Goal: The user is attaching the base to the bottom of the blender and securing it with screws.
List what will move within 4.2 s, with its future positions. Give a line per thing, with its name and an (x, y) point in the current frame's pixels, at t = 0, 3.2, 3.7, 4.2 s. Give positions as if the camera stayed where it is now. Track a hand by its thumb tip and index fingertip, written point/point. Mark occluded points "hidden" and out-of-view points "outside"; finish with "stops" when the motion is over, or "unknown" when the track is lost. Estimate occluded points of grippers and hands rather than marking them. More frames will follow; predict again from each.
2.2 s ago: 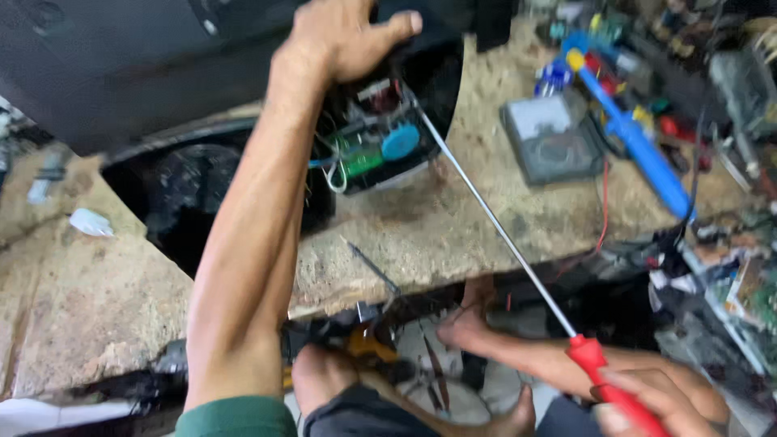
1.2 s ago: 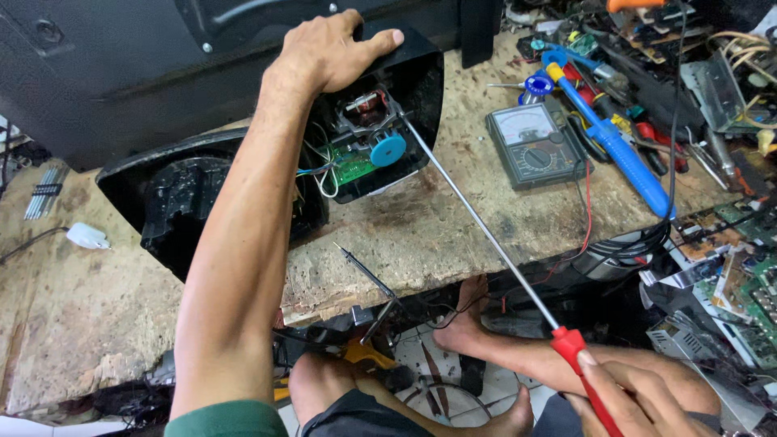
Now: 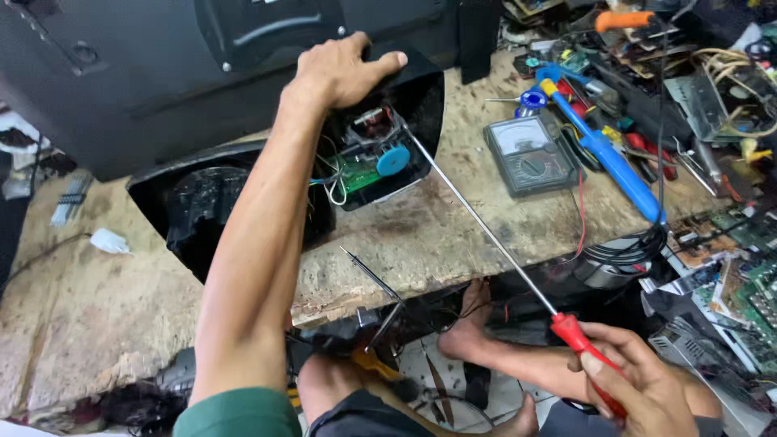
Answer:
long red-handled screwdriver: (520, 272) (463, 295) (455, 307) (453, 312)
right hand: (591, 367)/(583, 333) (518, 382)/(518, 359) (511, 416)/(509, 375) (506, 424)/(510, 370)

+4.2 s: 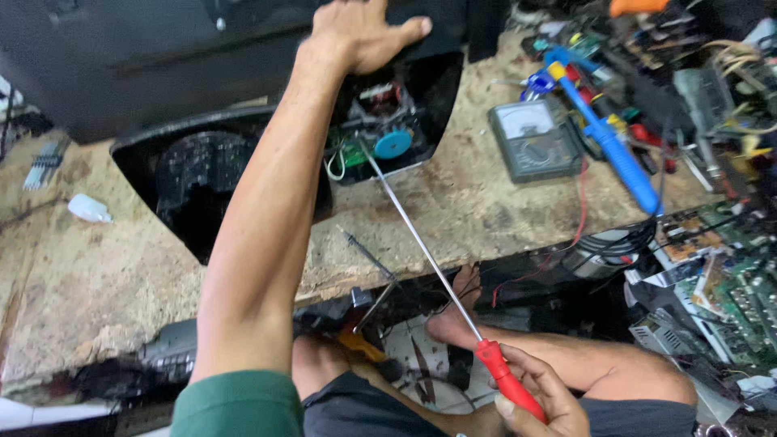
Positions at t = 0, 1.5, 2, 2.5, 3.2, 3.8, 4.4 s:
long red-handled screwdriver: (452, 293) (629, 166) (596, 148) (590, 142) stops
right hand: (499, 402)/(504, 351) (633, 224)/(654, 202) (606, 222)/(642, 193) (603, 230)/(644, 194) (617, 231)/(640, 190) (608, 221)/(634, 190) (614, 224)/(632, 195)

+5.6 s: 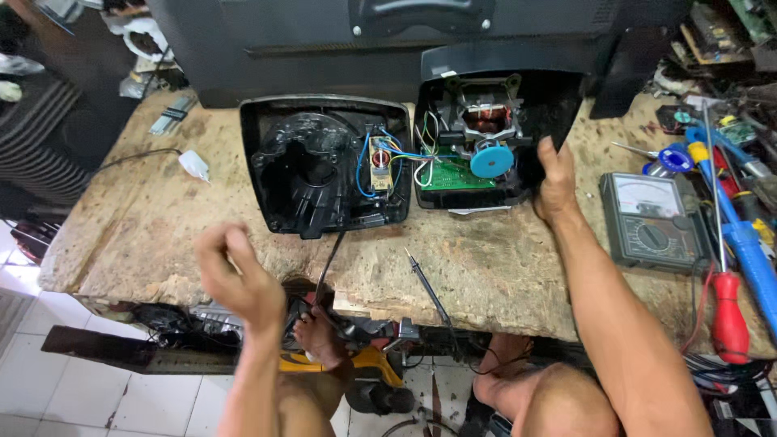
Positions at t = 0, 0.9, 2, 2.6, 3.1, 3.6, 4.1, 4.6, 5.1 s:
black blender housing with motor and blue fan: (492, 131) (495, 115) (494, 140) (491, 160) (492, 157) (494, 154) stops
black plastic blender base cover: (324, 165) (322, 161) (324, 177) (320, 180) (320, 179) (323, 173) (322, 181) stops
left hand: (245, 235)/(252, 233) (257, 191)/(251, 185) (253, 207)/(255, 190) (260, 216)/(253, 191) (261, 220)/(255, 189) (258, 221)/(241, 195) (221, 225)/(189, 206) (497, 212)/(489, 158) (496, 94)/(500, 62)
right hand: (545, 135)/(540, 122) (532, 136)/(537, 126) (530, 170)/(546, 137) (525, 202)/(524, 157) (517, 211)/(523, 176) (515, 204)/(524, 173) (516, 208)/(524, 176) (510, 198)/(524, 168) (524, 202)/(530, 161)

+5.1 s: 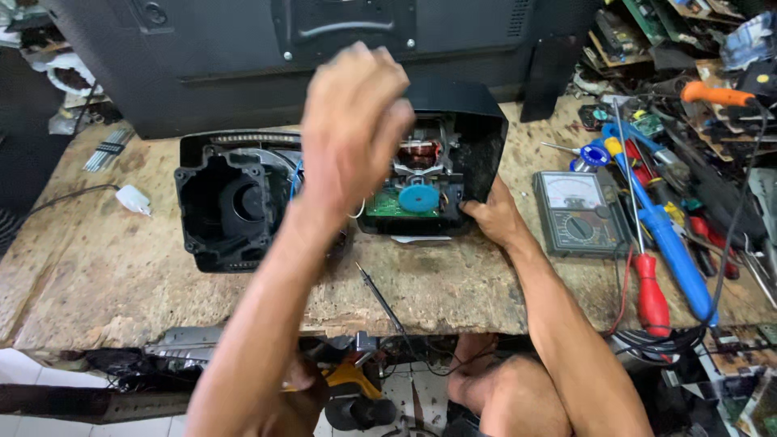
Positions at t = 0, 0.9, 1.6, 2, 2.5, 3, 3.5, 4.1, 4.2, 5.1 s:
black blender housing with motor and blue fan: (431, 160) (411, 168) (402, 180) (420, 175) (421, 179) (423, 174) (419, 171) (419, 171) (419, 171) (422, 164)
black multimeter test probe: (380, 297) (380, 297) (380, 297) (380, 297) (380, 297) (380, 297) (380, 297) (566, 302) (599, 303) (596, 332)
left hand: (405, 111)/(404, 82) (393, 84)/(398, 75) (394, 85)/(398, 76) (391, 86)/(397, 74) (389, 77)/(376, 106) (266, 203)/(255, 183) (200, 202)/(178, 178) (198, 204)/(183, 179) (199, 203)/(184, 179) (184, 222)/(184, 188)
right hand: (463, 204)/(465, 165) (412, 208)/(415, 186) (394, 221)/(434, 194) (430, 219)/(448, 223) (460, 207)/(475, 171) (463, 217)/(466, 180) (457, 250)/(475, 230) (558, 371)/(554, 350) (630, 387)/(627, 369) (470, 168)/(463, 150)

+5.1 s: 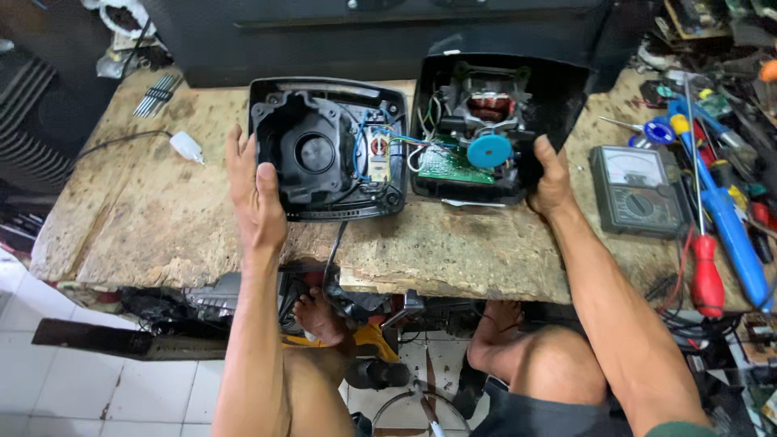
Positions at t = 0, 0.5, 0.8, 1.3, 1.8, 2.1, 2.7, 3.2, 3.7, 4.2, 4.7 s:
black blender housing with motor and blue fan: (494, 124) (509, 118) (502, 129) (501, 123) (495, 140) (495, 149) (500, 147) (500, 147) (500, 147) (500, 147) (496, 156)
black plastic blender base cover: (328, 149) (339, 166) (328, 173) (334, 177) stops
black power cord with plug: (331, 255) (331, 255) (331, 255) (331, 255) (331, 255) (331, 255) (328, 280) (292, 308) (247, 332) (271, 301) (277, 326)
left hand: (262, 163)/(258, 130) (263, 179)/(271, 153) (249, 187)/(258, 162) (274, 179)/(277, 155) (449, 216)/(452, 213) (463, 223)/(460, 219) (324, 316)/(298, 300) (338, 365)/(356, 367) (406, 400)/(398, 362) (352, 343)/(342, 329) (360, 325)/(351, 316)
right hand: (540, 133)/(532, 114) (557, 126)/(550, 111) (551, 137)/(561, 120) (553, 138)/(561, 119) (549, 155)/(550, 152) (567, 163)/(555, 169) (628, 256)/(618, 230) (394, 398)/(394, 379) (401, 401)/(395, 370) (607, 158)/(583, 150) (565, 164)/(549, 164)

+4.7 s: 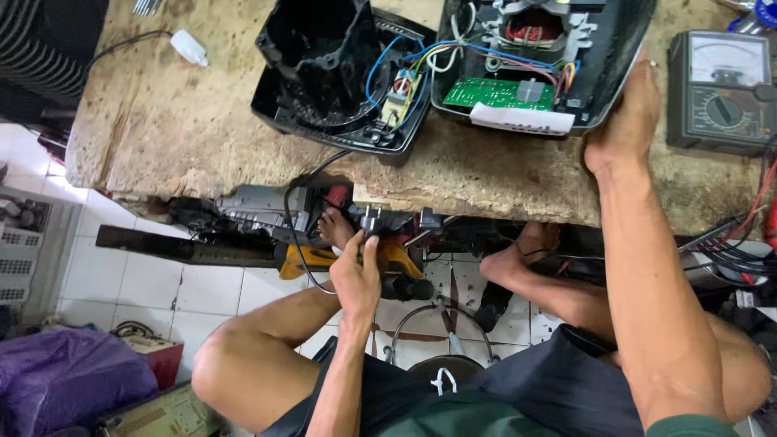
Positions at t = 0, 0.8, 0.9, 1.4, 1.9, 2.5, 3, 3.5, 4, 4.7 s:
black blender housing with motor and blue fan: (534, 42) (534, 46) (534, 46) (545, 17) (538, 24) (548, 29) (546, 37) stops
black power cord with plug: (293, 237) (316, 206) (317, 206) (318, 187) (324, 202) stops
left hand: (373, 239)/(364, 231) (366, 223)/(382, 230) (365, 223)/(381, 228) (371, 216)/(380, 231) (465, 184)/(472, 179) (518, 141)/(523, 129) (514, 140)/(511, 135) (472, 129)/(508, 132) (492, 136)/(518, 130) (493, 136)/(516, 133)
right hand: (624, 49)/(603, 51) (612, 64)/(595, 61) (612, 64)/(595, 61) (646, 46)/(625, 49) (640, 15)/(657, 13) (630, 37)/(636, 16) (629, 59)/(659, 19) (632, 55)/(669, 16) stops

